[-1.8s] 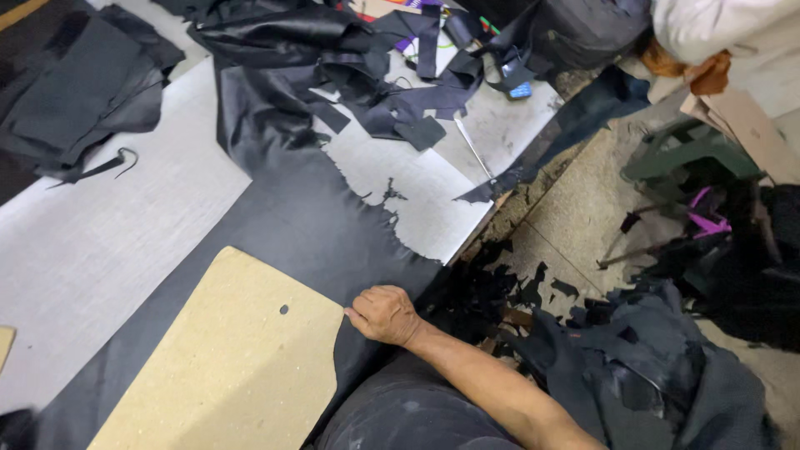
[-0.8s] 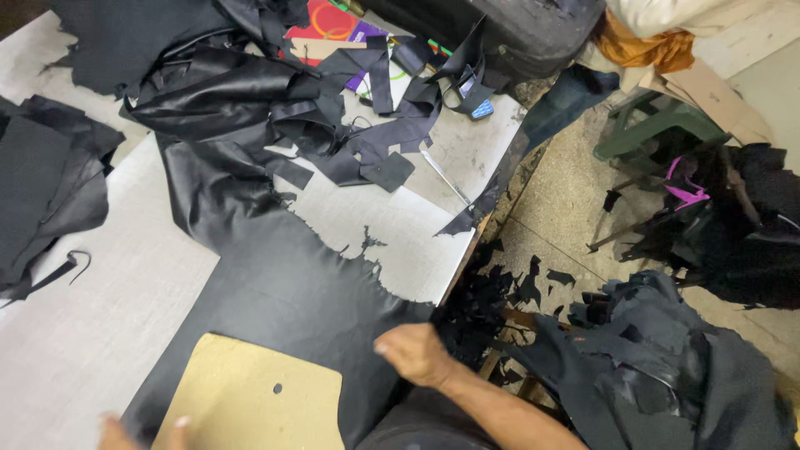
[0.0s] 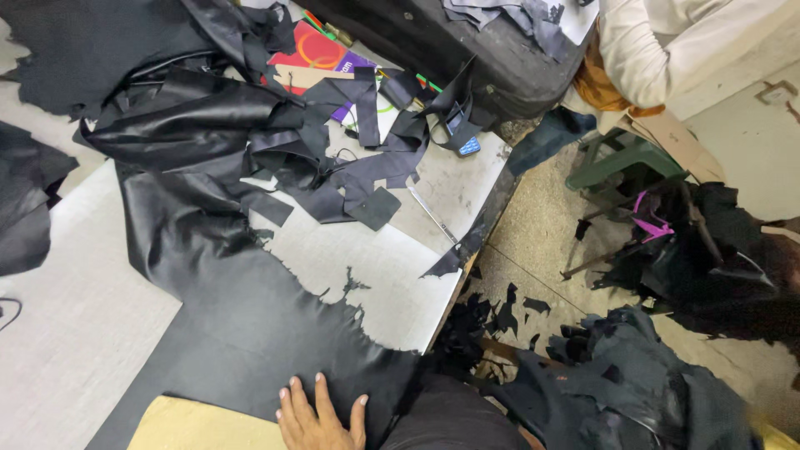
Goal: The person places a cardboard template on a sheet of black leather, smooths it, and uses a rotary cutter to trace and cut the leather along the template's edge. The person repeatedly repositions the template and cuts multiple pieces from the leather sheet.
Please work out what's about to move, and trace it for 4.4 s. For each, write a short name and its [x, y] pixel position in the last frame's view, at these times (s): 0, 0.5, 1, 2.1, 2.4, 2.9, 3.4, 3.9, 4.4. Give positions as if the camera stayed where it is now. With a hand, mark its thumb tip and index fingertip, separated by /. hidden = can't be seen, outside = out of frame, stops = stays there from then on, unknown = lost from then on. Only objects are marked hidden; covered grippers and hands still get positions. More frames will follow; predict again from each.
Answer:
large black leather sheet: [244, 350] [244, 350] [244, 350] [343, 352] [324, 376] [301, 382] [272, 395] [334, 390] [341, 383]
left hand: [364, 393]/[317, 376] [371, 382]/[325, 369] [383, 388]/[336, 364] [240, 317]/[209, 317] [245, 296]/[209, 292] [211, 278]/[197, 286] [200, 311]/[183, 332] [227, 258]/[208, 269] [224, 309]/[202, 311]
right hand: [481, 413]/[486, 413] [489, 375]/[492, 367] [442, 367]/[435, 347] [432, 393]/[442, 396] [424, 395]/[432, 407] [403, 385]/[402, 381] [424, 387]/[412, 354] [451, 409]/[447, 390] [428, 376]/[422, 358]

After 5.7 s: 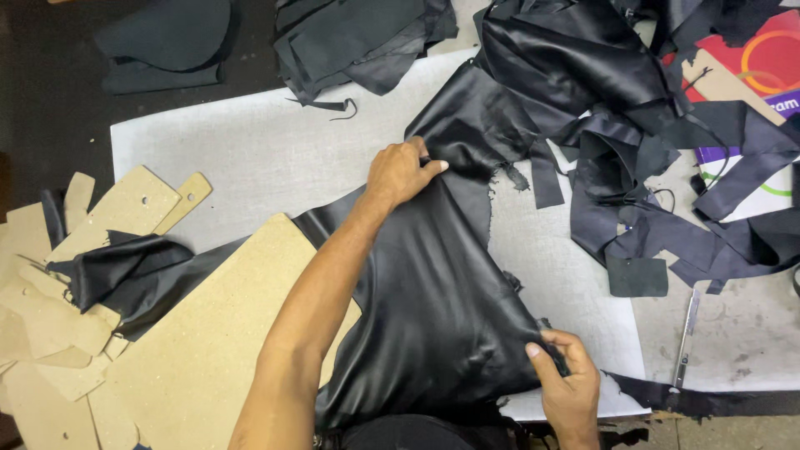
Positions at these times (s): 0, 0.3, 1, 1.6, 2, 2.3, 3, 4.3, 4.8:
large tan cardboard template: [219, 337] [219, 337] [219, 337] [219, 337] [219, 337] [219, 337] [219, 337] [94, 401] outside
large black leather sheet: [419, 300] [429, 285] [446, 298] [417, 333] [421, 339] [398, 306] [430, 316] [375, 314] [351, 304]
left hand: [437, 165]/[420, 161] [441, 142]/[439, 101] [429, 186]/[411, 132] [418, 284]/[411, 236] [431, 278]/[429, 229] [482, 357]/[489, 300] [413, 296]/[395, 253] outside outside
right hand: [529, 344]/[538, 329] [535, 339]/[550, 336] [515, 171]/[525, 168] [514, 251]/[532, 235] [503, 397]/[520, 401] [528, 399]/[546, 400] [458, 288]/[467, 253] [400, 225]/[406, 178] [344, 364]/[344, 311]

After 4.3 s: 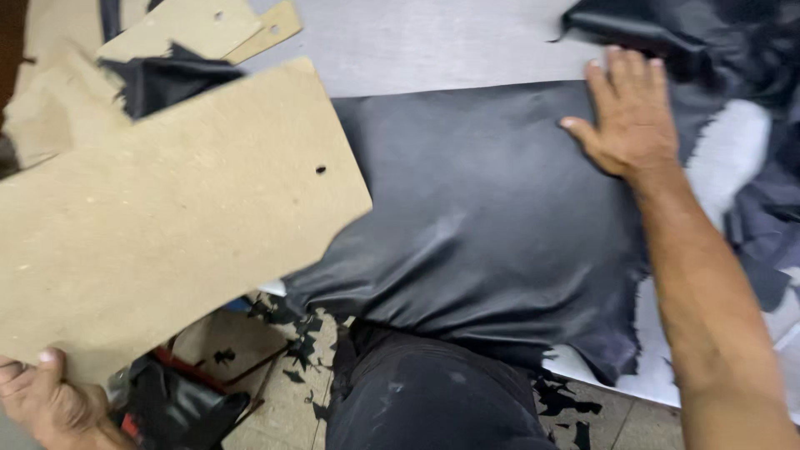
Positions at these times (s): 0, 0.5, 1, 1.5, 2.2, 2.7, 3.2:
large tan cardboard template: [169, 212] [58, 222] [417, 155] [472, 174] [483, 172] [443, 171] [447, 181]
large black leather sheet: [462, 212] [439, 194] [465, 283] stops
left hand: [66, 352]/[43, 342] outside [294, 209]/[283, 188] [337, 190]/[329, 164] [361, 240]/[334, 206] [339, 261]/[323, 224] [339, 255]/[324, 221]
right hand: [564, 126]/[598, 66] [436, 256]/[447, 201] [385, 323]/[383, 299] [628, 249]/[636, 225] [649, 265]/[662, 252] [640, 265]/[663, 247] [607, 264]/[628, 250]

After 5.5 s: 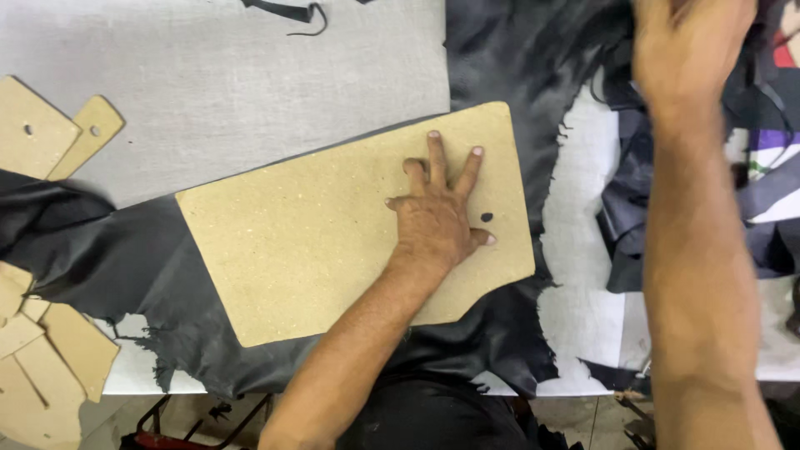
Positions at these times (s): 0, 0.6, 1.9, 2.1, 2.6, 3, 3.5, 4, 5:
large tan cardboard template: [360, 228] [360, 230] [354, 227] [358, 223] [343, 247] [311, 262] [363, 231] [371, 194] [355, 231]
large black leather sheet: [450, 344] [387, 357] [389, 344] [371, 354] stops
left hand: [492, 245]/[479, 149] [278, 317]/[232, 241] [278, 311]/[247, 227] [280, 312]/[249, 227] [280, 303]/[245, 223] [282, 306]/[247, 224] [285, 309]/[248, 241] [272, 297]/[231, 247] [245, 356]/[214, 318]
right hand: [627, 54]/[645, 34] [540, 301]/[551, 285] [543, 256]/[537, 248] [563, 273]/[563, 263] [430, 325]/[441, 310] [389, 367]/[398, 364] [472, 274]/[505, 255] [500, 231]/[535, 223] [493, 246]/[530, 209]

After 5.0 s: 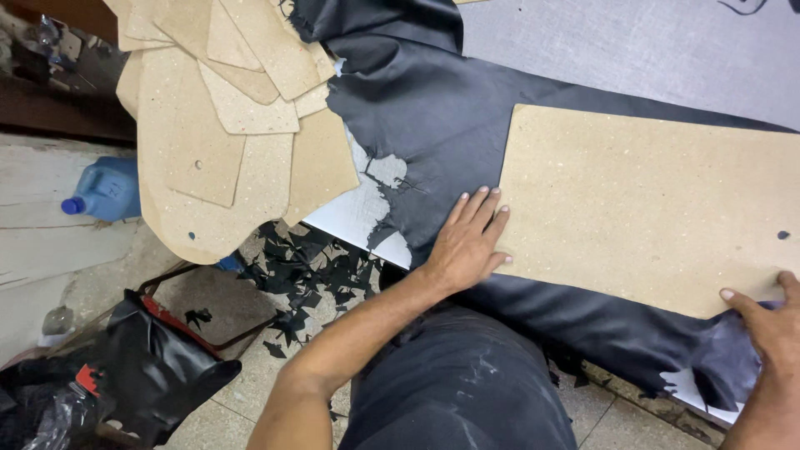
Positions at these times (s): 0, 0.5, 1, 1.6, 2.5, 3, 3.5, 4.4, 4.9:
large tan cardboard template: [656, 206] [654, 212] [633, 220] [657, 213] [657, 201] [657, 206] [660, 199] [672, 197] [674, 203]
large black leather sheet: [588, 323] [588, 323] [588, 323] [588, 323] [728, 323] [754, 319] outside outside outside
left hand: [508, 254]/[506, 202] [503, 262]/[493, 208] [489, 252]/[485, 198] [501, 244]/[500, 190] outside [799, 271]/outside outside outside outside
right hand: [723, 291]/[778, 278] [717, 300]/[765, 287] [750, 322]/[761, 309] [780, 318]/[788, 306] outside outside [799, 138]/outside outside [789, 300]/[799, 282]

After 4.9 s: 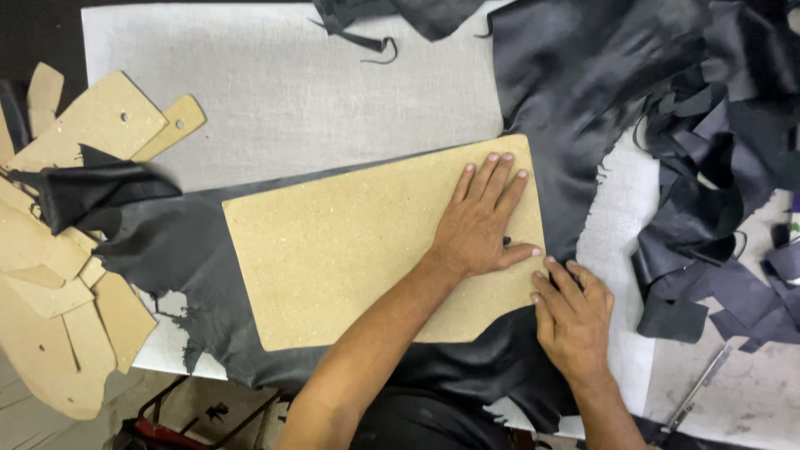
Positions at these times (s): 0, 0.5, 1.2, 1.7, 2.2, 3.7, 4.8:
large tan cardboard template: [388, 250] [389, 263] [370, 283] [343, 270] [395, 257] [389, 237] [379, 228]
left hand: [539, 254]/[520, 171] [330, 309]/[282, 245] [309, 325]/[264, 251] [307, 327]/[260, 253] [303, 329]/[258, 251] [283, 316]/[230, 284] [246, 365]/[236, 336]
right hand: [539, 294]/[536, 274] [544, 306]/[534, 290] [504, 357]/[484, 343] [355, 438]/[339, 418] [549, 285]/[548, 269] [496, 279]/[541, 262] [524, 263]/[580, 237]

